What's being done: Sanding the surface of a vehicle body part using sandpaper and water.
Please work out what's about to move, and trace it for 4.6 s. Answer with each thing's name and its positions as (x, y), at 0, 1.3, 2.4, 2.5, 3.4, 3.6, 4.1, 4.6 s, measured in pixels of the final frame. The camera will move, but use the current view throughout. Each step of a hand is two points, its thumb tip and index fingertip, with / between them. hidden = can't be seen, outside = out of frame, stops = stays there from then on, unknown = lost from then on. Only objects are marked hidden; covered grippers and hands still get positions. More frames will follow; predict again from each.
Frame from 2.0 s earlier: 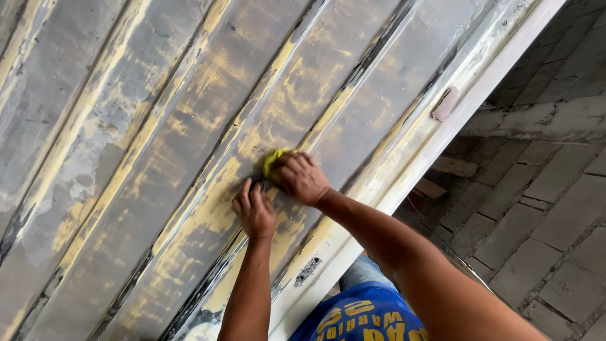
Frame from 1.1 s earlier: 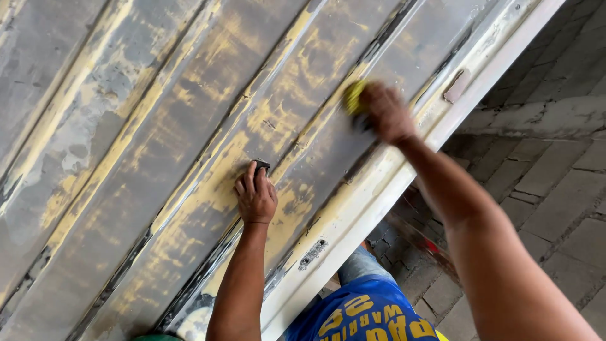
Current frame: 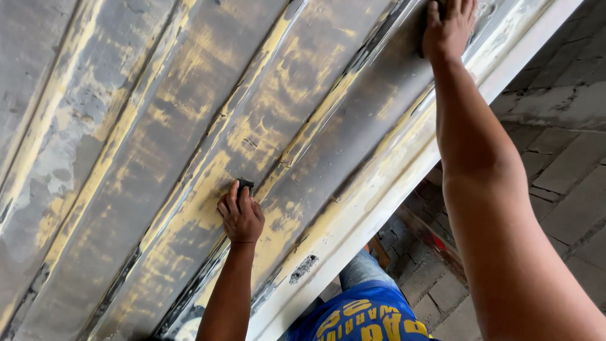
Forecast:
yellow and gray rag: hidden (338, 135) (399, 118) (405, 123) (408, 123) (413, 116) (417, 129) (416, 130)
black sandpaper pad: (244, 187) (230, 209) (346, 162) (366, 141) (363, 147) (362, 150) (359, 154) (446, 55)
pinkish sanding block: (457, 94) (457, 94) (457, 94) (457, 94) (457, 94) (461, 90) (500, 50) outside
left hand: (249, 199)/(245, 187) (236, 220)/(231, 211) (343, 177)/(348, 166) (360, 157)/(365, 146) (365, 154)/(369, 143) (360, 161)/(363, 150) (356, 168)/(360, 158) (434, 73)/(443, 63)
right hand: (434, 15)/outside (344, 143)/(346, 137) (400, 136)/(411, 120) (403, 136)/(413, 120) (408, 138)/(420, 121) (420, 120)/(434, 106) (404, 146)/(417, 133) (405, 146)/(417, 132)

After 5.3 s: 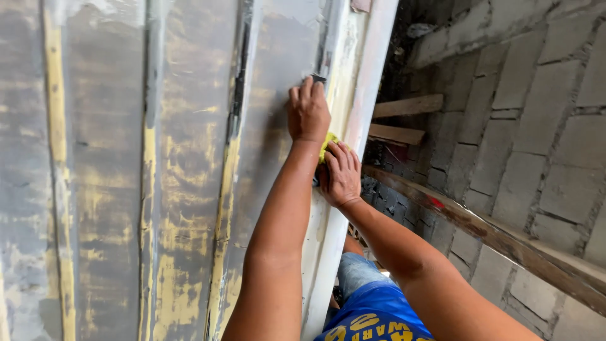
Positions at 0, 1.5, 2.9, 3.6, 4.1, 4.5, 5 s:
black sandpaper pad: (317, 82) (289, 164) (276, 224) (275, 214) (279, 215) (302, 115) (311, 112)
left hand: (317, 97)/(318, 87) (291, 177)/(291, 165) (277, 231)/(279, 218) (280, 222)/(281, 212) (279, 220)/(281, 208) (301, 139)/(301, 127) (308, 133)/(310, 119)

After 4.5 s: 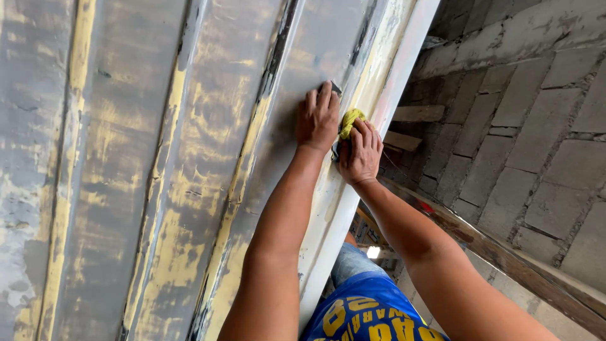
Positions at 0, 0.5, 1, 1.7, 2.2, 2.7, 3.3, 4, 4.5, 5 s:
yellow and gray rag: (349, 124) (351, 122) (349, 124) (349, 128) (345, 127) (318, 131) (284, 135) (208, 325) outside outside
black sandpaper pad: (333, 90) (342, 88) (296, 171) (277, 134) (309, 173) (309, 171) (273, 237) outside outside outside
left hand: (328, 114)/(330, 102) (336, 109)/(339, 96) (293, 175)/(297, 164) (276, 144)/(276, 132) (314, 186)/(312, 172) (313, 191)/(309, 176) (280, 249)/(275, 239) outside outside outside

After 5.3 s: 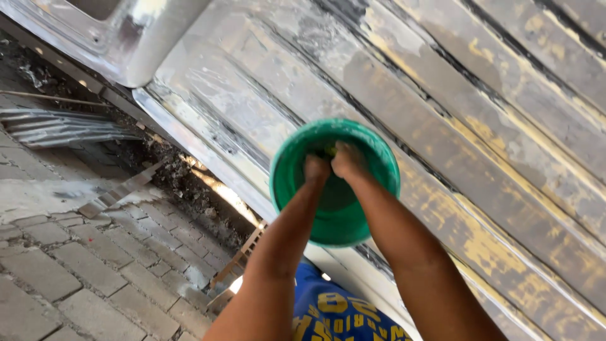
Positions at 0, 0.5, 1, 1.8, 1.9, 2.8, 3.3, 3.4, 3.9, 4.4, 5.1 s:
yellow and gray rag: (330, 150) (334, 168) (337, 184) hidden hidden (335, 175) (345, 163) (343, 160) (336, 148) (342, 146) (352, 143)
black sandpaper pad: (319, 154) hidden hidden (309, 166) (311, 165) (306, 166) (330, 156) (328, 156) (311, 160) (312, 162) (339, 151)
left hand: (325, 157)/(322, 158) (335, 158)/(328, 155) (336, 171)/(330, 165) (313, 171)/(307, 164) (315, 172)/(309, 164) (312, 173)/(307, 166) (334, 160)/(329, 146) (332, 159)/(328, 148) (315, 164)/(311, 157) (321, 163)/(320, 155) (336, 152)/(344, 146)
right hand: (338, 155)/(337, 144) (340, 160)/(340, 158) (333, 157)/(331, 151) (330, 177)/(329, 171) (331, 177)/(331, 173) (338, 172)/(343, 169) (358, 149)/(348, 137) (348, 148)/(339, 144) (335, 140)/(339, 143) (330, 176)/(329, 168) (349, 144)/(352, 141)

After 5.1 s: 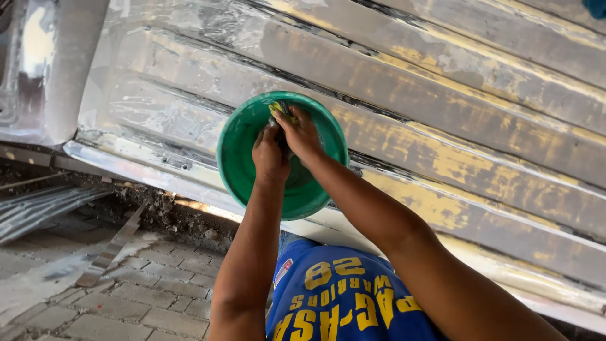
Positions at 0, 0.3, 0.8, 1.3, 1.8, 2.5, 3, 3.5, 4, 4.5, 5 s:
yellow and gray rag: (281, 114) (280, 121) (305, 111) (456, 179) (507, 263) (534, 277) (534, 277) (528, 263) (532, 253) (515, 246) (517, 249)
black sandpaper pad: (274, 126) (275, 125) (289, 126) (449, 168) (523, 235) (502, 265) (502, 270) (534, 259) (514, 279) (516, 281) (522, 285)
left hand: (271, 128)/(277, 119) (275, 130)/(280, 122) (282, 125)/(284, 112) (450, 166)/(452, 156) (520, 241)/(522, 230) (494, 266)/(501, 265) (495, 267)/(501, 269) (530, 263)/(537, 257) (517, 275)/(535, 265) (507, 260)/(522, 251) (513, 262)/(526, 251)
right hand: (278, 115)/(282, 112) (280, 111)/(279, 121) (308, 110)/(309, 108) (470, 174)/(461, 172) (511, 263)/(514, 272) (525, 275)/(541, 284) (520, 275)/(539, 283) (527, 269)/(528, 267) (518, 279)/(524, 278) (516, 281)/(526, 283) (517, 280)/(531, 291)

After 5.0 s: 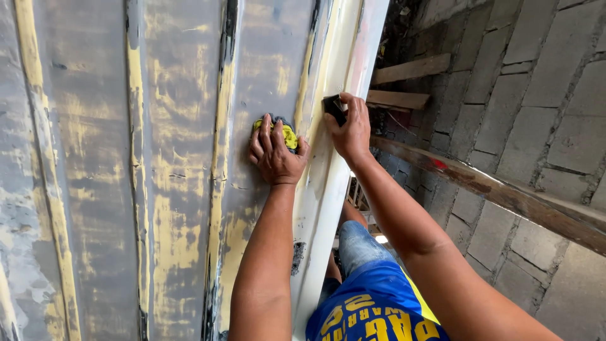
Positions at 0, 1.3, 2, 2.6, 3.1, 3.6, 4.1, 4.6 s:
yellow and gray rag: (277, 134) (295, 109) (305, 103) (299, 112) (301, 110) (302, 111) (300, 109) (298, 108)
black sandpaper pad: (334, 109) (357, 42) (331, 86) (330, 76) (334, 48) (329, 72) (327, 98) (332, 77)
left hand: (300, 135)/(279, 118) (311, 124)/(297, 106) (322, 120)/(315, 88) (315, 129)/(305, 101) stops
right hand: (327, 116)/(342, 95) (357, 60)/(355, 47) (333, 97)/(335, 80) (326, 99)/(335, 66) (333, 71)/(337, 49) (337, 90)/(329, 67) (331, 110)/(332, 94) (328, 94)/(335, 69)

